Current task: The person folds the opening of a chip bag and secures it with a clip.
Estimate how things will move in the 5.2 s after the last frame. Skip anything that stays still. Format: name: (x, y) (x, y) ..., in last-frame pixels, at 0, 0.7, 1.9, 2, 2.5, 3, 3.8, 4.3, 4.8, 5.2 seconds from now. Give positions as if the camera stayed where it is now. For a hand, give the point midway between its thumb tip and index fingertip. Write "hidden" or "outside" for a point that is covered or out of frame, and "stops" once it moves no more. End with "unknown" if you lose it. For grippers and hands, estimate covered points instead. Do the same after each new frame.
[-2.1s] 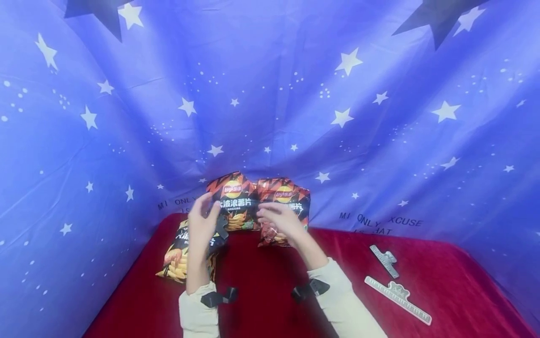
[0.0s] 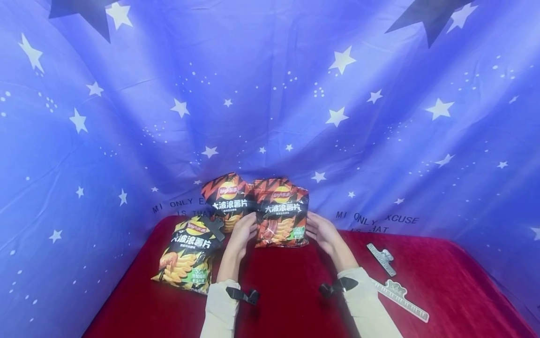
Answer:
red and black chip bag: (282, 213) (281, 218) (294, 240) (295, 242) (293, 246) (294, 246) (293, 242) stops
left hand: (262, 216) (264, 215) (274, 233) (274, 235) (271, 234) (293, 209) (293, 211) (291, 209) (288, 207) (286, 207)
right hand: (314, 215) (315, 219) (333, 247) (333, 249) (330, 252) (329, 250) (322, 238) (319, 228) stops

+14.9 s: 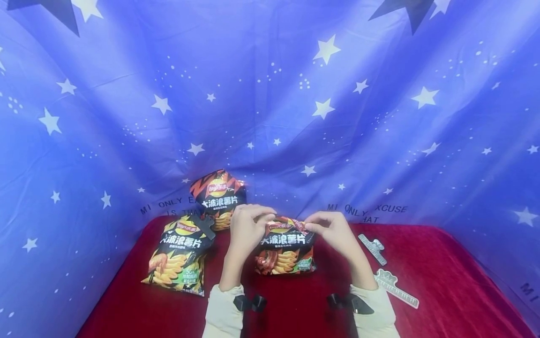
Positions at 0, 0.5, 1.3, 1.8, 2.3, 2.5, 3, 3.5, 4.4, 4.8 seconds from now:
small dark bag clip: (373, 248) (373, 248) (373, 248) (371, 249) (369, 249) (368, 248) (367, 248) (359, 234) (344, 211) (334, 208)
right hand: (312, 226) (343, 213) (385, 232) (379, 241) (375, 240) (377, 245) (375, 247) (368, 231) (359, 208) (351, 205)

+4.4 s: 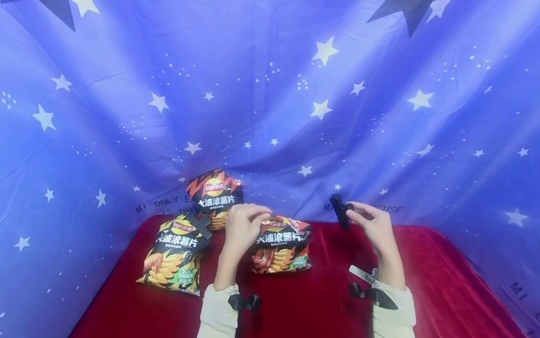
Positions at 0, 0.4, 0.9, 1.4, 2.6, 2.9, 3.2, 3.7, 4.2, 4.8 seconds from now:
small dark bag clip: (341, 210) (331, 208) (322, 208) (317, 208) (309, 210) (308, 211) (303, 212) (297, 215) (294, 216) (291, 217)
right hand: (355, 208) (347, 205) (338, 206) (333, 207) (325, 207) (323, 208) (320, 210) (313, 213) (309, 214) (306, 216)

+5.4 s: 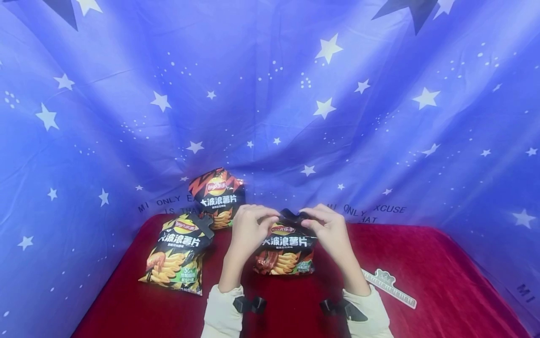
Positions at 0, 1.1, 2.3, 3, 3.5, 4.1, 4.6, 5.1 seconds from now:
left hand: (286, 216) (286, 215) (287, 216) (286, 215) (285, 215) (286, 214) (279, 207) (261, 202)
right hand: (307, 216) (307, 217) (306, 217) (304, 215) (303, 216) (308, 212) (316, 222) (315, 223)

